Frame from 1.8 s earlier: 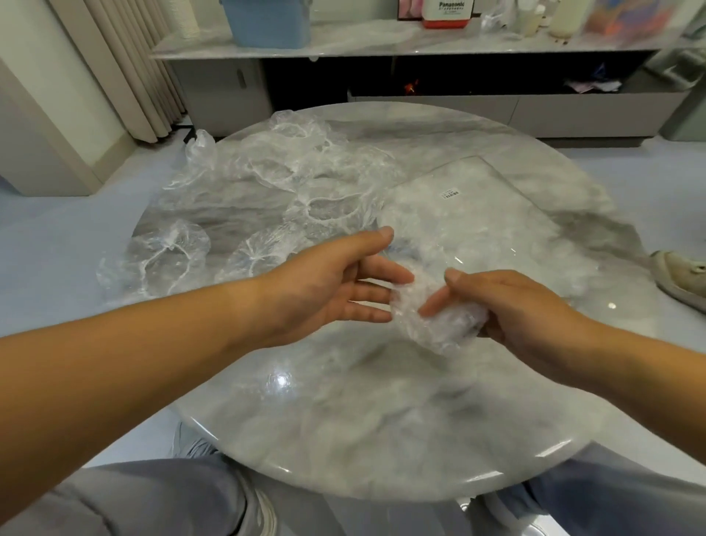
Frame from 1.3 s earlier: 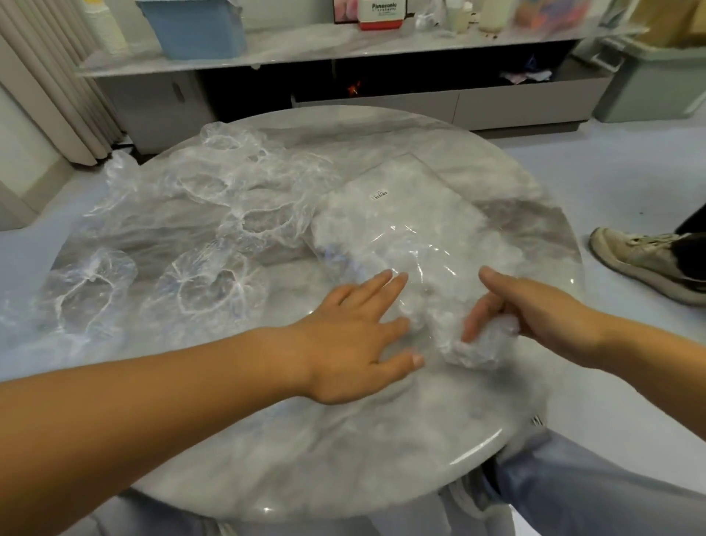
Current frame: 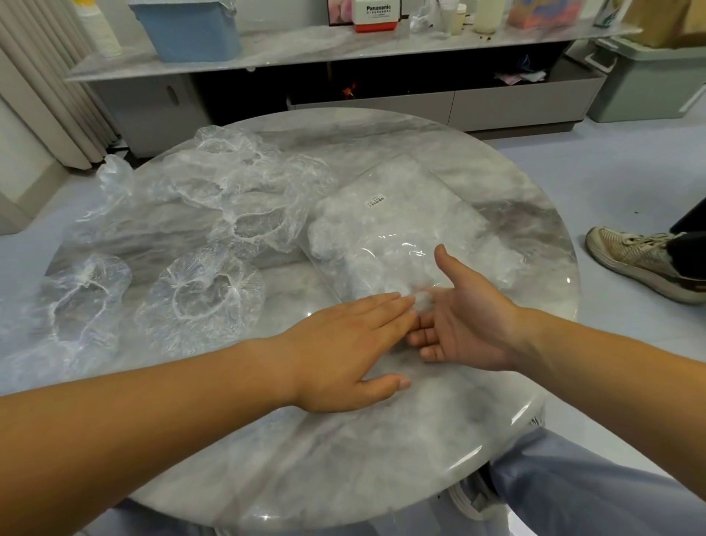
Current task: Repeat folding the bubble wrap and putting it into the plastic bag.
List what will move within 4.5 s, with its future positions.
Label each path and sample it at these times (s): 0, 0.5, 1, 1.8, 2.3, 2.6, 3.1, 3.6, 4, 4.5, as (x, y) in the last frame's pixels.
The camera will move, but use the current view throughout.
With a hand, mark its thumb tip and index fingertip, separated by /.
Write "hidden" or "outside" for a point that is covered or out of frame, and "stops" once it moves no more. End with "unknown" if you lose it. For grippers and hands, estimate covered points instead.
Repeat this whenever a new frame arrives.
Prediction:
clear plastic elastic cover: (202, 298) (202, 298) (202, 298) (245, 338) (250, 352) (250, 352) (259, 353) (262, 367) (267, 384) (254, 390)
left hand: (410, 376)/(424, 300) (396, 371)/(407, 301) (214, 392)/(223, 373) (196, 436)/(223, 379) (204, 405)/(194, 391) (197, 381)/(195, 369) (214, 383)/(179, 368) (226, 380)/(227, 325) (206, 400)/(214, 397) (232, 393)/(213, 389)
right hand: (434, 243)/(389, 304) (439, 285)/(430, 312) (251, 383)/(264, 384) (254, 399)/(258, 384) (243, 405)/(256, 382) (263, 355)/(277, 375) (260, 373)/(282, 330) (272, 365)/(268, 362) (302, 373)/(295, 381) (257, 393)/(251, 369)

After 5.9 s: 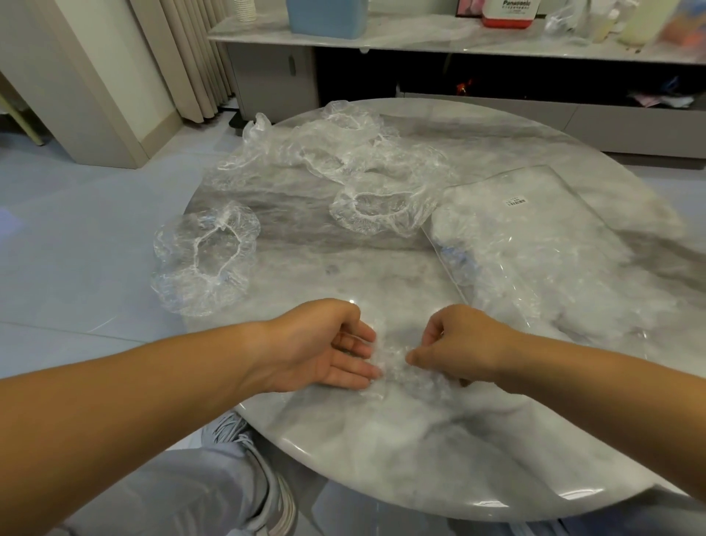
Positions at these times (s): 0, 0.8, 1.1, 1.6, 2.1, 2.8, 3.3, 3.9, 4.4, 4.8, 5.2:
clear plastic elastic cover: (406, 371) (364, 369) (372, 362) (534, 269) (617, 381) (562, 313) hidden hidden hidden hidden hidden
clear plastic elastic cover: (207, 257) (207, 257) (207, 257) (207, 257) (207, 257) (207, 257) (207, 257) (207, 257) (213, 253) (330, 317) (361, 326)
left hand: (354, 336)/(374, 346) (344, 328)/(359, 350) (354, 339)/(371, 353) (489, 250)/(510, 265) (551, 378)/(539, 320) (563, 401)/(563, 325) (554, 395)/(555, 335) (412, 323)/(403, 291) (270, 306)/(246, 307) (332, 412)/(348, 381) (342, 401)/(374, 361)
right hand: (404, 355)/(427, 357) (368, 410)/(353, 388) (375, 387)/(359, 375) (592, 234)/(530, 254) (664, 309)/(624, 368) (592, 267)/(520, 293) (620, 304)/(566, 301) (481, 253)/(474, 288) (329, 292)/(338, 309) (364, 332)/(356, 301) (372, 410)/(365, 370)

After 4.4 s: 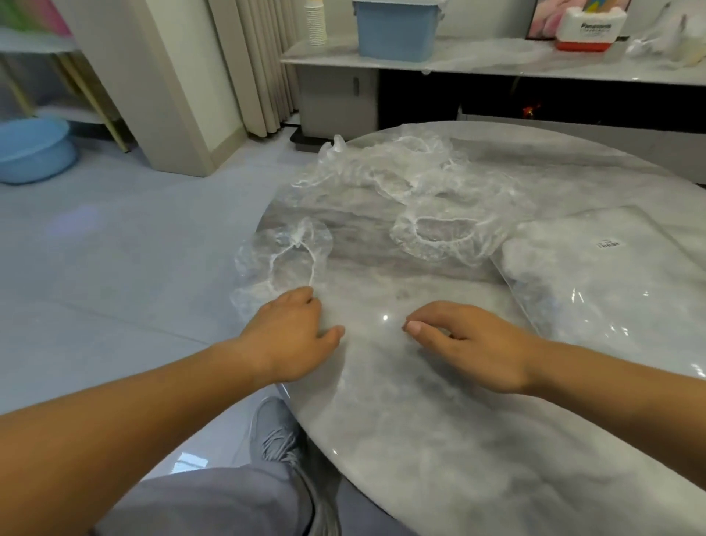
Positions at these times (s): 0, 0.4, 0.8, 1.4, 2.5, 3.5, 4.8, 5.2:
clear plastic elastic cover: (285, 269) (403, 346) (436, 360) (443, 357) (425, 360) (431, 377) (380, 400) (386, 391)
left hand: (342, 328)/(316, 326) (410, 452)/(422, 418) (418, 440)/(452, 400) (402, 421)/(403, 416) (402, 363)/(387, 346) (424, 355)/(424, 286) (376, 372)/(340, 361) (397, 355)/(384, 344)
right hand: (411, 324)/(413, 340) (453, 373)/(441, 337) (459, 459)/(446, 411) (471, 437)/(465, 403) (460, 366)/(479, 380) (446, 333)/(451, 329) (422, 482)/(415, 426) (422, 486)/(408, 422)

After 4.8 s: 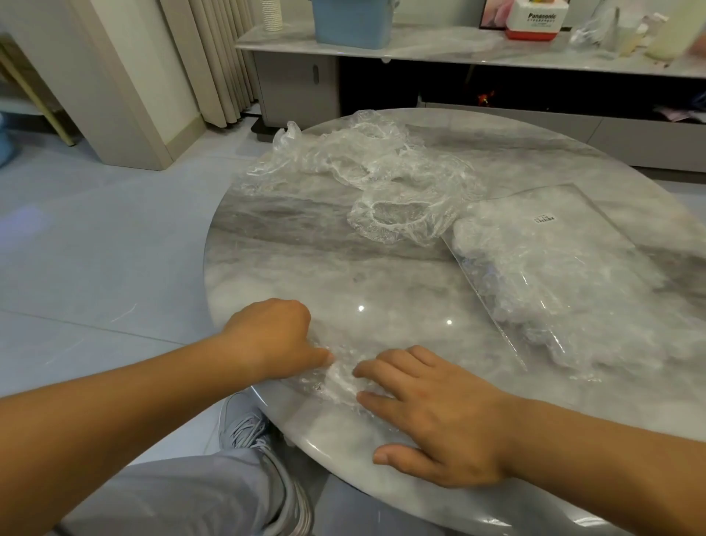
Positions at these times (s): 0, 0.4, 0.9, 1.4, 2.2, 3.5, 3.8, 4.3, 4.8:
clear plastic elastic cover: (340, 378) (344, 369) (392, 399) (405, 388) (369, 366) (703, 343) (654, 394) (597, 329) hidden
left hand: (333, 351)/(297, 343) (352, 333)/(338, 322) (370, 346)/(381, 359) (364, 324)/(389, 352) (355, 286)/(362, 336) (625, 362)/(600, 373) (619, 382)/(589, 324) (603, 405)/(598, 341) (595, 400)/(597, 344)
right hand: (374, 447)/(371, 398) (374, 451)/(364, 395) (420, 392)/(406, 365) (396, 344)/(413, 359) (376, 391)/(356, 363) outside/(676, 329) (694, 324)/(616, 384) (658, 281)/(574, 293) outside/(643, 308)

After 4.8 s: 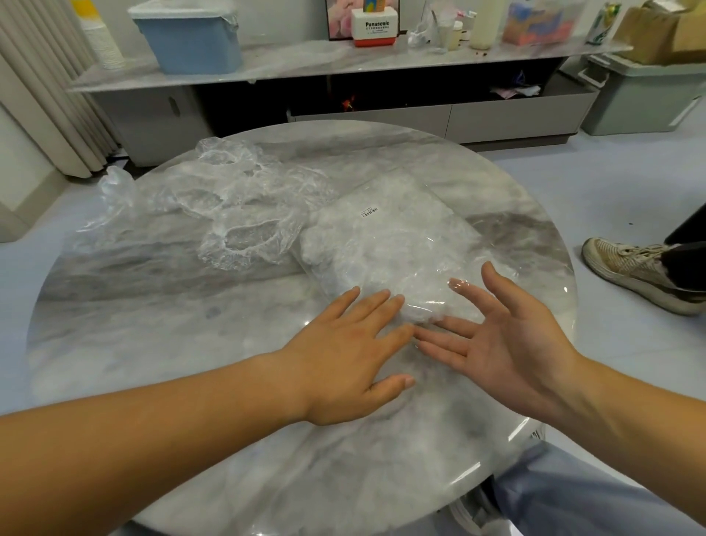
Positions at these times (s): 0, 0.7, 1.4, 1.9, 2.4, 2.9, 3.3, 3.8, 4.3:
clear plastic elastic cover: (252, 238) (252, 238) (232, 320) (253, 361) (253, 362) (260, 361) (262, 367) (266, 369) (262, 379)
left hand: (410, 375)/(417, 320) (257, 305)/(256, 283) (218, 417)/(218, 389) (205, 469)/(242, 410) (196, 469)/(238, 429) (217, 389)/(212, 385) (224, 388)/(202, 346) (222, 390)/(203, 373) (219, 394)/(193, 367)
right hand: (476, 265)/(444, 278) (246, 297)/(253, 333) (234, 361)/(256, 358) (273, 452)/(270, 423) (279, 409)/(271, 388) (273, 381)/(287, 362) (289, 375)/(300, 346) (261, 340)/(277, 309) (261, 326)/(270, 334)

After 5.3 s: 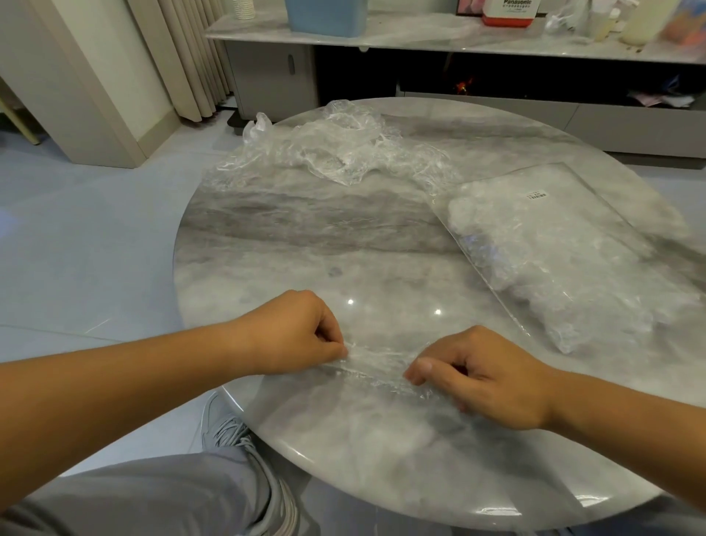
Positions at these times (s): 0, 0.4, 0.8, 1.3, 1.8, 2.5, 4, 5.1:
clear plastic elastic cover: (381, 368) (367, 370) (345, 366) (350, 365) (404, 379) (419, 359) (492, 311) (568, 321)
left hand: (342, 347)/(341, 356) (342, 344)/(320, 348) (345, 351)/(308, 313) (337, 339)/(321, 333) (362, 346)/(376, 364) (373, 328)/(390, 359) (491, 299)/(480, 301) (557, 339)/(585, 280)
right hand: (415, 358)/(428, 391) (404, 394)/(396, 383) (382, 425)/(368, 394) (382, 441)/(366, 400) (427, 355)/(414, 345) (393, 347)/(419, 344) (501, 306)/(501, 301) (595, 320)/(563, 315)

